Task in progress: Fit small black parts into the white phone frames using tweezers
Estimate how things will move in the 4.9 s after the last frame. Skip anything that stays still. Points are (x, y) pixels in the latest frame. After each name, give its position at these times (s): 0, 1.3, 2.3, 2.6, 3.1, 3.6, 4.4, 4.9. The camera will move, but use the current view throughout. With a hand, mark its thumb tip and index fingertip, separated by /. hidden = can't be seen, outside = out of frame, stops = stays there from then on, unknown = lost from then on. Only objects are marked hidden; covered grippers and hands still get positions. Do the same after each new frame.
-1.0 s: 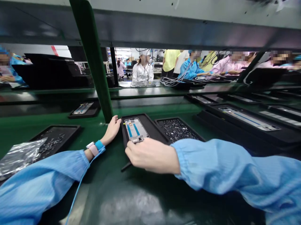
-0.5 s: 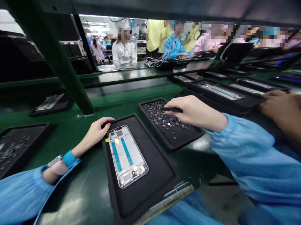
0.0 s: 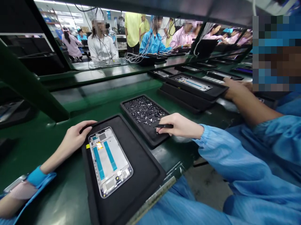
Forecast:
black tweezers: (165, 126) (165, 127) (153, 119) (105, 124) (105, 120) (104, 126) (108, 125) (109, 128)
left hand: (93, 126)/(96, 123) (94, 126)/(99, 123) (92, 124)/(93, 118) (93, 133)/(101, 132) (94, 130)/(97, 134) (94, 129)/(100, 132) (94, 136)/(97, 132) (95, 137)/(100, 136)
right hand: (158, 132)/(156, 133) (160, 132)/(159, 133) (150, 128)/(148, 128) (99, 132)/(97, 130) (95, 128)/(93, 128) (101, 129)/(95, 130) (103, 129)/(103, 131) (104, 132)/(107, 134)

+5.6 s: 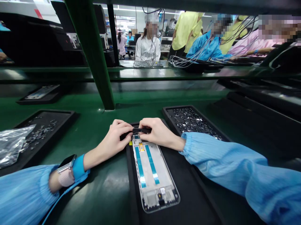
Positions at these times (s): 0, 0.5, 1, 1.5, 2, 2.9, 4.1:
black tweezers: (142, 131) (140, 133) (144, 121) (158, 109) (149, 114) stops
right hand: (142, 134)/(142, 133) (141, 134)/(141, 135) (142, 131)/(140, 133) (148, 106)/(145, 120) (139, 122)/(141, 120) (136, 125)/(140, 125) (138, 123)/(142, 124)

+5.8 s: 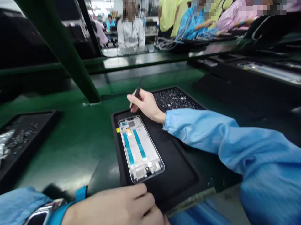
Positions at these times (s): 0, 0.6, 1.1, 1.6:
black tray with white phone frame: (148, 155) (148, 156) (139, 127) (133, 116)
black tweezers: (137, 94) (133, 96) (138, 84) (137, 91)
left hand: outside/(164, 221) outside (150, 174)/(152, 174) (143, 148)/(146, 147)
right hand: (127, 96)/(133, 100) (123, 94)/(133, 104) (128, 90)/(136, 101) (129, 95)/(134, 105)

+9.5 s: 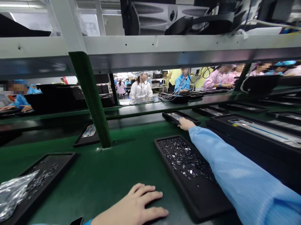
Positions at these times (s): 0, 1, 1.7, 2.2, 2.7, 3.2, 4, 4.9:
black tray with white phone frame: (179, 117) (133, 187) (148, 212) (150, 209) stops
black tweezers: hidden hidden (181, 161) (182, 163) (183, 159) (137, 160) (139, 163) (134, 170)
left hand: outside/(168, 213) (113, 149)/(113, 149) (126, 159)/(127, 158) (126, 158)/(128, 157) (125, 157)/(127, 156) (126, 178)/(131, 175) (126, 180)/(131, 180) (126, 175)/(128, 177)

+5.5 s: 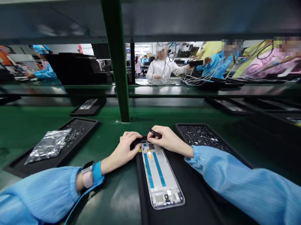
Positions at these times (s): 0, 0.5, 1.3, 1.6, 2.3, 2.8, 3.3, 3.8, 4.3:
black tweezers: (154, 133) (155, 135) (147, 142) (153, 133) (152, 131) (156, 132) (156, 129) (155, 128) (153, 130)
right hand: (151, 139)/(150, 142) (150, 140)/(150, 143) (151, 144)/(148, 143) (150, 140)/(148, 142) (150, 140)/(148, 141) (149, 133)/(149, 138) (148, 132)/(150, 132) (148, 133)/(150, 133) (147, 135)/(148, 137)

